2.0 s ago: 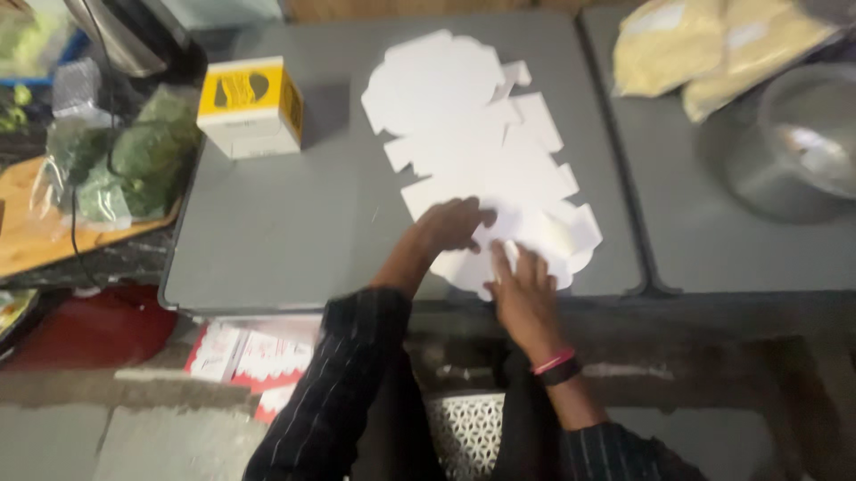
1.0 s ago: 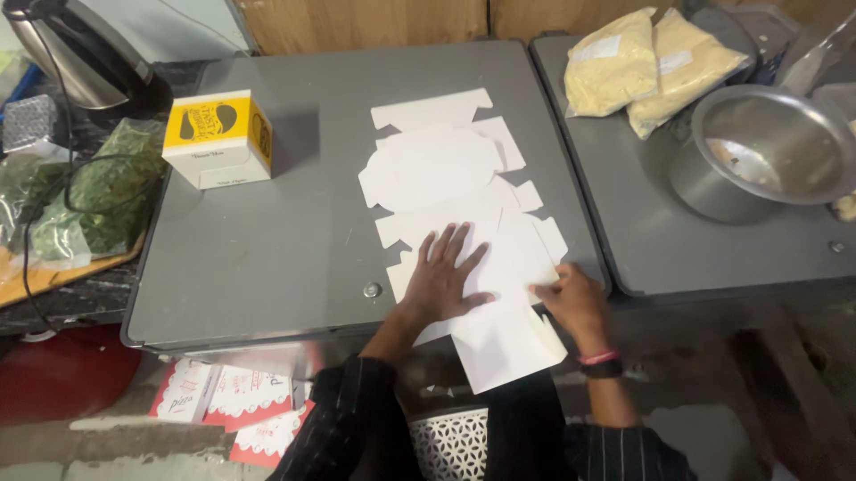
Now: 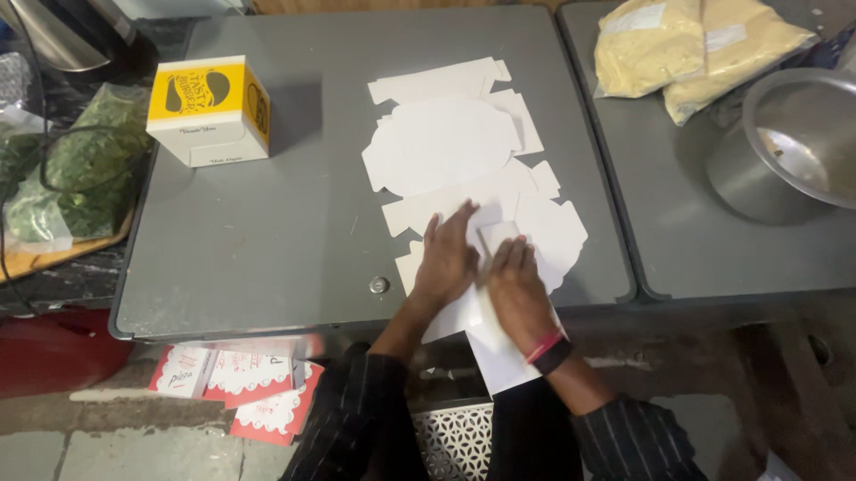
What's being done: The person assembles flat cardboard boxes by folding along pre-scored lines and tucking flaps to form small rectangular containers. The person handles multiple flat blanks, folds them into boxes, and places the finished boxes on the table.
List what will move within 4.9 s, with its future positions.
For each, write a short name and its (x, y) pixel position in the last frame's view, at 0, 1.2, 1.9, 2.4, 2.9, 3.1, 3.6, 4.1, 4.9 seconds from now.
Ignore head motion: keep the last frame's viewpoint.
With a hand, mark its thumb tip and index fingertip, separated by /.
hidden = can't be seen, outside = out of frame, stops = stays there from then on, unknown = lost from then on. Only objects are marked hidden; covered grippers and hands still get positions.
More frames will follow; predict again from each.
white cardboard box blank with yellow print: (461, 224) (462, 242) (477, 227) (468, 227) (477, 220) (476, 225) (485, 227) (483, 222) (483, 215)
left hand: (477, 238)/(475, 193) (447, 312)/(483, 282) (475, 276)/(485, 257) (488, 292)/(489, 224) (476, 285)/(463, 226) (429, 304)/(441, 254) (445, 274)/(454, 267) (451, 262)/(449, 225) (452, 270)/(434, 220)
right hand: (509, 269)/(514, 239) (561, 218)/(548, 190) (527, 288)/(518, 262) (525, 299)/(527, 249) (529, 284)/(536, 248) (545, 270)/(548, 245) (554, 258)/(542, 223) (472, 246)/(467, 227) (472, 222)/(475, 223)

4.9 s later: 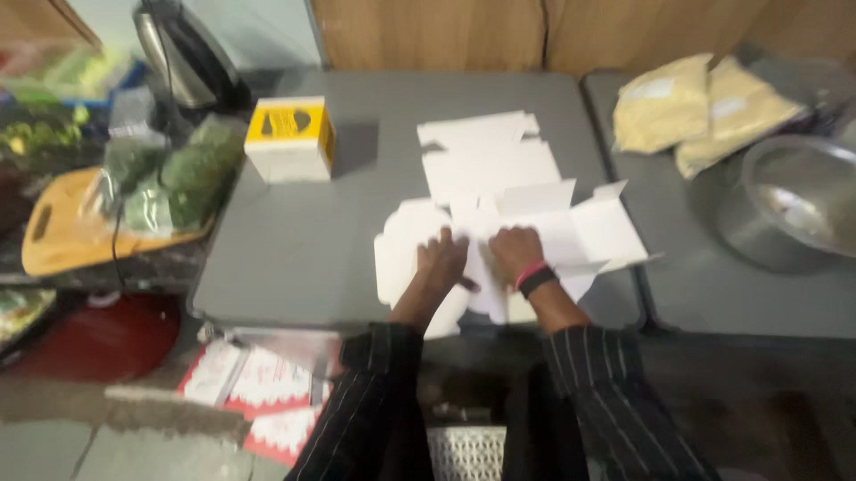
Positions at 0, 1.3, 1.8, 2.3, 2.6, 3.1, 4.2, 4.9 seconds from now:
left hand: (476, 294)/(463, 248) (472, 247)/(482, 237) (471, 265)/(485, 230) (469, 264)/(487, 227) (452, 265)/(470, 238) (444, 341)/(446, 306) (426, 289)/(403, 268) (380, 265)/(366, 253)
right hand: (497, 253)/(500, 254) (506, 281)/(507, 275) (505, 280)/(506, 281) (511, 287)/(511, 281) (502, 272)/(504, 273) (524, 254)/(518, 242) (444, 257)/(442, 259) (446, 271)/(439, 273)

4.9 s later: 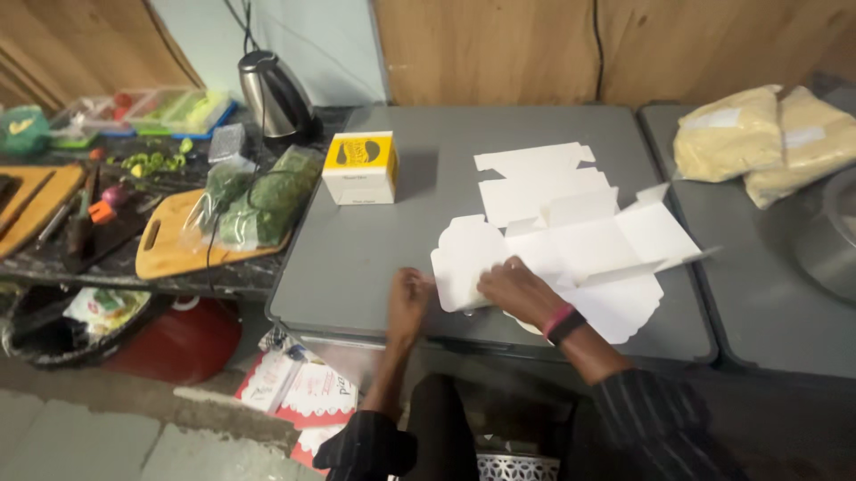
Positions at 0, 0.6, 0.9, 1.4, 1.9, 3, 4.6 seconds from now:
white cardboard box blank with yellow print: (559, 257) (539, 275) (536, 275) (530, 278) (522, 274) (533, 283) (533, 283)
left hand: (435, 284)/(422, 273) (527, 360)/(532, 353) (616, 360)/(605, 348) (587, 348)/(611, 326) (589, 354)/(605, 296) (505, 461)/(501, 421) outside/(431, 439)
right hand: (498, 294)/(492, 296) (654, 304)/(630, 274) (620, 366)/(627, 358) (619, 354)/(629, 341) (608, 371)/(636, 329) outside outside/(615, 449)

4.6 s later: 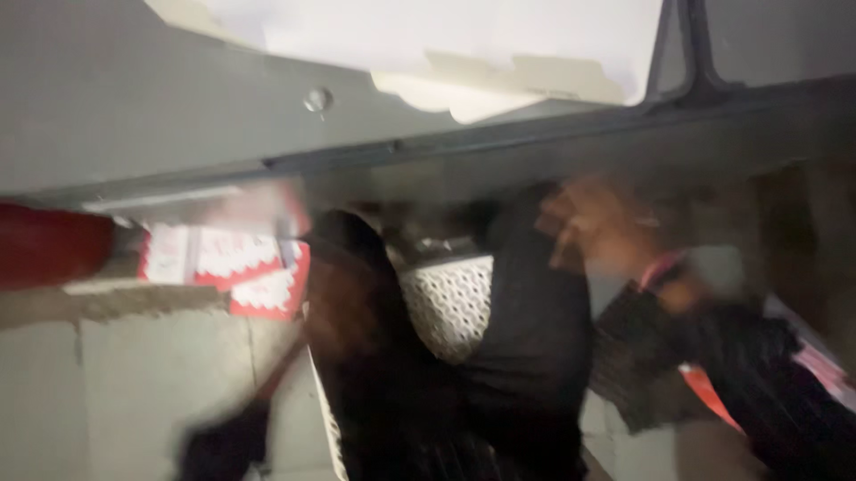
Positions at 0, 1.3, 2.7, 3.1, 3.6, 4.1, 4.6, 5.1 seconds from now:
white cardboard box blank with yellow print: (428, 33) (408, 7) outside outside outside outside (473, 13) outside
left hand: (370, 314)/(352, 274) (500, 104)/(528, 76) (465, 113)/(450, 59) (470, 111)/(450, 69) (339, 51)/(328, 16) (482, 73)/(489, 74) (458, 87)/(485, 65) (385, 154)/(369, 77)
right hand: (562, 260)/(548, 231) (616, 68)/(589, 51) (503, 112)/(497, 77) (496, 106)/(484, 70) (630, 135)/(626, 132) (569, 159)/(570, 148) (609, 149)/(610, 143) (773, 21)/outside

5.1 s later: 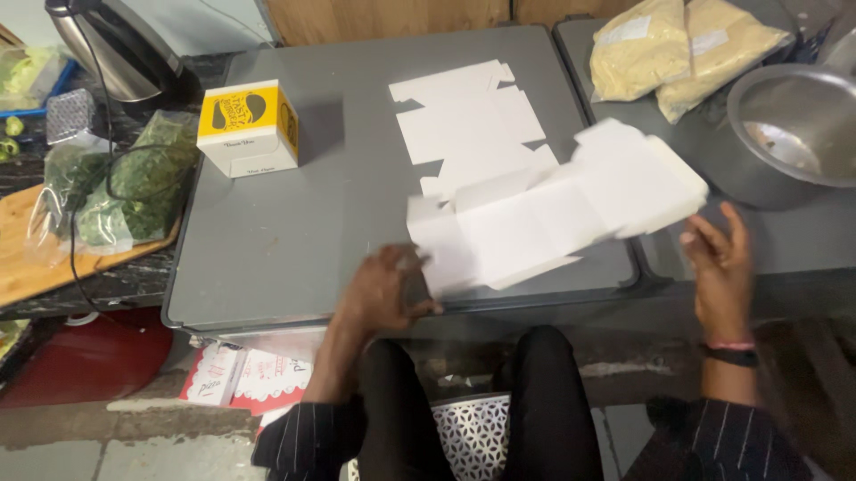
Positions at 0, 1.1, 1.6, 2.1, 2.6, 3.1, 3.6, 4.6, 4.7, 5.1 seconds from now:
white cardboard box blank with yellow print: (548, 216) (535, 215) (501, 212) (515, 213) (497, 229) (492, 234) (490, 237) (490, 245) (490, 248) (478, 248)
left hand: (433, 306)/(426, 255) (574, 241)/(568, 252) (553, 240)/(556, 251) (571, 254)/(570, 271) (553, 232)/(551, 220) (570, 241)/(574, 229) (569, 236)/(569, 235) (528, 292)/(536, 290) (526, 294)/(537, 292) (534, 300)/(547, 298)
right hand: (686, 238)/(719, 212) (586, 332)/(595, 337) (592, 281)/(603, 288) (582, 272)/(594, 278) (602, 260)/(608, 253) (601, 245)/(613, 245) (595, 243)/(605, 244) (582, 316)/(591, 312) (587, 314)/(592, 311) (571, 309)/(573, 307)

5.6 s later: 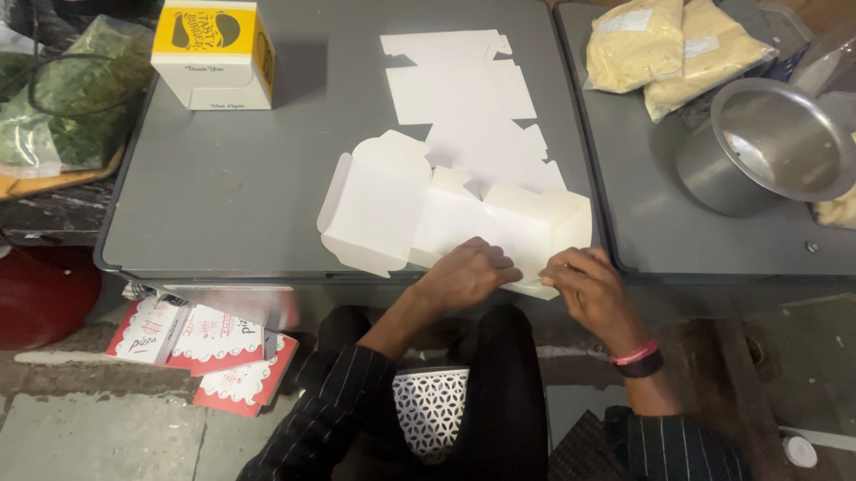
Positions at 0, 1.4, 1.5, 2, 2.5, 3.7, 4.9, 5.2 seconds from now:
white cardboard box blank with yellow print: (455, 220) (449, 210) (449, 208) (447, 212) (452, 210) (486, 186) (526, 190) (561, 236)
left hand: (505, 279)/(513, 275) (498, 269)/(509, 265) (495, 269)/(504, 264) (498, 272)/(508, 268) (417, 265)/(405, 236) (447, 250)/(464, 233) (478, 267)/(442, 240) (485, 266)/(444, 214)
right hand: (546, 280)/(541, 276) (539, 280)/(539, 268) (546, 280)/(539, 264) (550, 273)/(547, 273) (524, 294)/(531, 267) (482, 255)/(484, 248) (492, 234)/(498, 227) (508, 252)/(523, 228)

